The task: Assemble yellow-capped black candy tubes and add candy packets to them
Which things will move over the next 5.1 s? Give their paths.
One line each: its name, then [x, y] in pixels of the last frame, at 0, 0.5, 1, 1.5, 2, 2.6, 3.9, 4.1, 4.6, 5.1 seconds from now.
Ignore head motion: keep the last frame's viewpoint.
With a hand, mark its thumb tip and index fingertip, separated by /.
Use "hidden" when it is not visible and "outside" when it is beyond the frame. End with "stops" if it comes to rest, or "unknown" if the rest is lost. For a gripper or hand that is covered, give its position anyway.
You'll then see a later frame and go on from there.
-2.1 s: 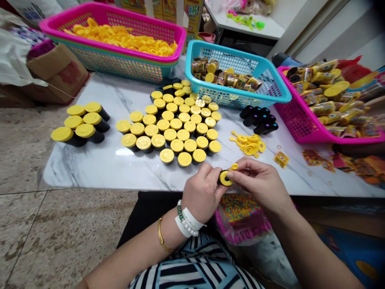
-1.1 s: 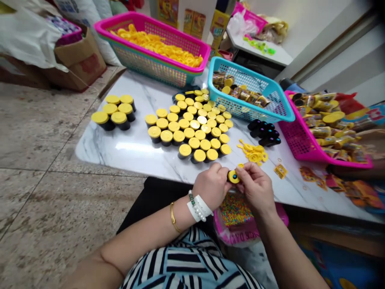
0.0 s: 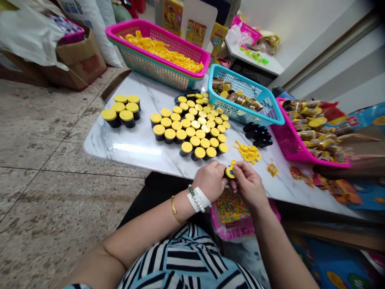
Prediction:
black candy tube: [227, 173] [225, 175] [227, 176] [227, 177] [225, 174] [218, 159] stops
yellow flip cap: [230, 172] [230, 173] [231, 174] [232, 175] [230, 172] [219, 155] stops
yellow flip cap: hidden hidden hidden hidden hidden hidden [246, 169] [246, 167] [242, 176] [238, 175]
left hand: [225, 179]/[224, 176] [230, 183]/[229, 169] [232, 181]/[229, 173] [231, 181]/[228, 176] [227, 179]/[225, 174] [225, 176]/[230, 168] [231, 179]/[237, 169] [233, 179]/[236, 169] [232, 179]/[234, 169] [232, 179]/[233, 170]
right hand: [232, 168]/[233, 170] [232, 172]/[231, 170] [236, 168]/[234, 169] [232, 171]/[232, 170] [229, 170]/[229, 172] [258, 142]/[261, 145] [249, 175]/[252, 168] [245, 171]/[251, 172] [245, 179]/[240, 176] [239, 177]/[241, 176]

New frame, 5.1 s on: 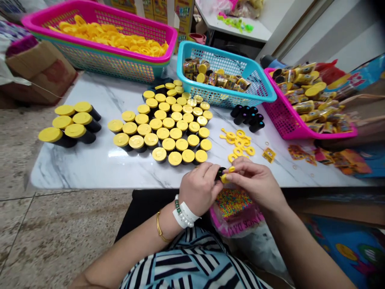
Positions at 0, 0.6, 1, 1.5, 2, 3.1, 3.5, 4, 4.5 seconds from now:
black candy tube: [220, 173] [217, 174] [218, 175] [219, 177] [221, 179] [207, 151] stops
yellow flip cap: [226, 177] [223, 173] [222, 173] [225, 176] [225, 176] [208, 146] stops
black candy tube: hidden hidden hidden hidden hidden [246, 116] [241, 129] [223, 178] [224, 178]
yellow flip cap: hidden hidden hidden hidden hidden [234, 158] [234, 158] [235, 158] [239, 166]
left hand: [222, 180]/[222, 169] [222, 181]/[221, 173] [222, 180]/[220, 174] [223, 170]/[223, 179] [226, 183]/[227, 173] [221, 185]/[221, 188] [222, 185]/[223, 169] [222, 183]/[225, 173] [222, 184]/[224, 175]
right hand: [227, 178]/[231, 176] [223, 167]/[231, 166] [219, 168]/[228, 167] [222, 168]/[229, 166] [234, 166]/[233, 169] [234, 120]/[239, 119] [237, 134]/[241, 129] [235, 164]/[235, 156] [236, 169]/[235, 163]

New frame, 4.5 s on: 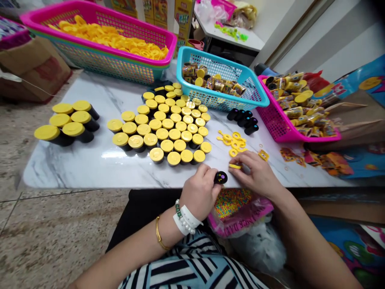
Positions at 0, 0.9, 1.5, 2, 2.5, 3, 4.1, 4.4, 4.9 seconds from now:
black candy tube: [220, 177] [218, 178] hidden hidden [218, 181] [215, 173] [208, 162] stops
yellow flip cap: [235, 166] [222, 176] [226, 175] [230, 180] [223, 179] [221, 171] [211, 157] stops
left hand: [219, 183]/[220, 175] [219, 184]/[217, 178] [224, 173]/[222, 179] [220, 189]/[230, 172] [223, 186]/[225, 177] [216, 184]/[216, 168] [220, 183]/[222, 178] stops
right hand: [231, 169]/[230, 164] [220, 185]/[216, 169] [220, 183]/[215, 168] [223, 188]/[224, 158] [227, 177]/[221, 170] [219, 179]/[218, 166] [267, 133]/[262, 133] [269, 125]/[266, 132] [255, 127]/[261, 127]

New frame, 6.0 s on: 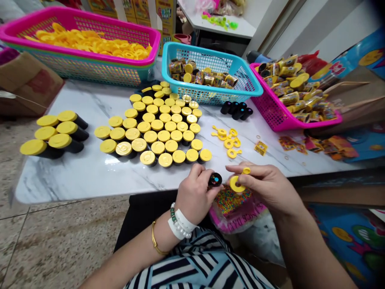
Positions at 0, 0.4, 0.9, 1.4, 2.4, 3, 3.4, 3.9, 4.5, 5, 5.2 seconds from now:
black candy tube: [215, 180] [212, 182] [211, 182] [210, 182] [208, 181] [203, 148] stops
yellow flip cap: [237, 184] [216, 181] [214, 181] [217, 184] [213, 180] [205, 142] stops
black candy tube: hidden hidden hidden hidden hidden [248, 109] [245, 113] [218, 172] [215, 173] stops
left hand: [219, 185]/[216, 173] [220, 186]/[216, 177] [218, 185]/[215, 177] [216, 177]/[218, 182] [215, 187]/[212, 180] [210, 180]/[207, 167] [209, 179]/[207, 169] [219, 187]/[211, 166] [215, 180]/[214, 170] stops
right hand: [232, 177]/[224, 170] [216, 172]/[210, 172] [214, 171]/[210, 173] [217, 171]/[210, 171] [211, 179]/[207, 171] [213, 146]/[209, 130] [245, 115]/[249, 107] [225, 174]/[222, 162] [227, 159]/[221, 154] [237, 157]/[235, 153] [241, 145]/[238, 144]

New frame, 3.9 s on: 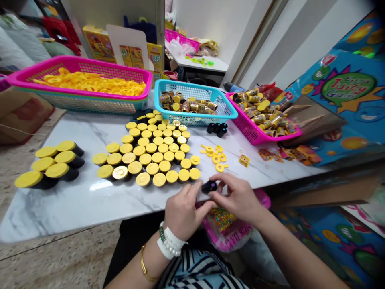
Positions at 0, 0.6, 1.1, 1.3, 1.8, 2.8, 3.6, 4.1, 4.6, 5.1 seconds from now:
black candy tube: [209, 187] [207, 188] [207, 191] [206, 190] [204, 195] stops
yellow flip cap: hidden hidden hidden hidden hidden [218, 184] [209, 192] [211, 194] [208, 191] [208, 191]
yellow flip cap: hidden hidden [214, 180] [214, 180] [206, 177] [201, 168] stops
left hand: [211, 201]/[203, 181] [208, 195]/[206, 185] [210, 197]/[205, 186] [209, 197]/[204, 186] [204, 199]/[203, 189] [205, 200]/[203, 190] [206, 201]/[205, 195] [207, 191]/[206, 198] [210, 202]/[206, 186] [209, 200]/[208, 192]
right hand: [216, 188]/[212, 177] [217, 174]/[211, 170] [226, 171]/[223, 167] [227, 160]/[225, 159] [213, 200]/[201, 188] [215, 189]/[218, 184] [202, 191]/[210, 189] [204, 188]/[210, 191] [213, 184]/[212, 188] [201, 192]/[205, 189]

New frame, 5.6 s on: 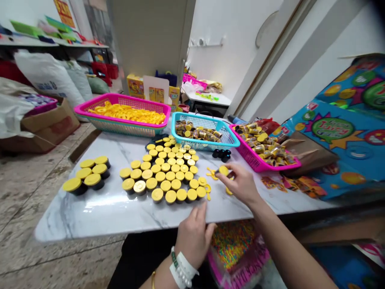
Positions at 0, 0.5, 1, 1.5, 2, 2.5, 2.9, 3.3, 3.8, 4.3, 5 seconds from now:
black candy tube: [220, 175] [203, 164] stops
yellow flip cap: [224, 171] [205, 160] stops
black candy tube: [226, 158] [225, 157] [210, 215] [205, 218] [210, 213] [208, 216] [208, 216] [211, 216] [208, 201] [210, 203] [197, 181]
yellow flip cap: [229, 191] [229, 191] [229, 191] [217, 207] [216, 216] [214, 214] [212, 214] [215, 214] [214, 200] [212, 199] [198, 177]
left hand: [210, 222]/[207, 202] [211, 221]/[211, 213] [211, 222]/[209, 201] [210, 223]/[208, 208] [212, 220]/[211, 207] [215, 221]/[213, 213] [215, 217]/[212, 207] [215, 220]/[215, 211] [212, 221]/[208, 213] [213, 216]/[210, 199] [214, 214]/[209, 198]
right hand: [216, 175]/[218, 172] [224, 155]/[231, 155] [215, 215]/[216, 207] [219, 228]/[215, 205] [216, 211]/[218, 211] [210, 206]/[214, 207] [213, 205]/[213, 203] [212, 209]/[216, 208] [214, 195]/[215, 195] [214, 202]/[210, 190] [209, 169]/[204, 175]

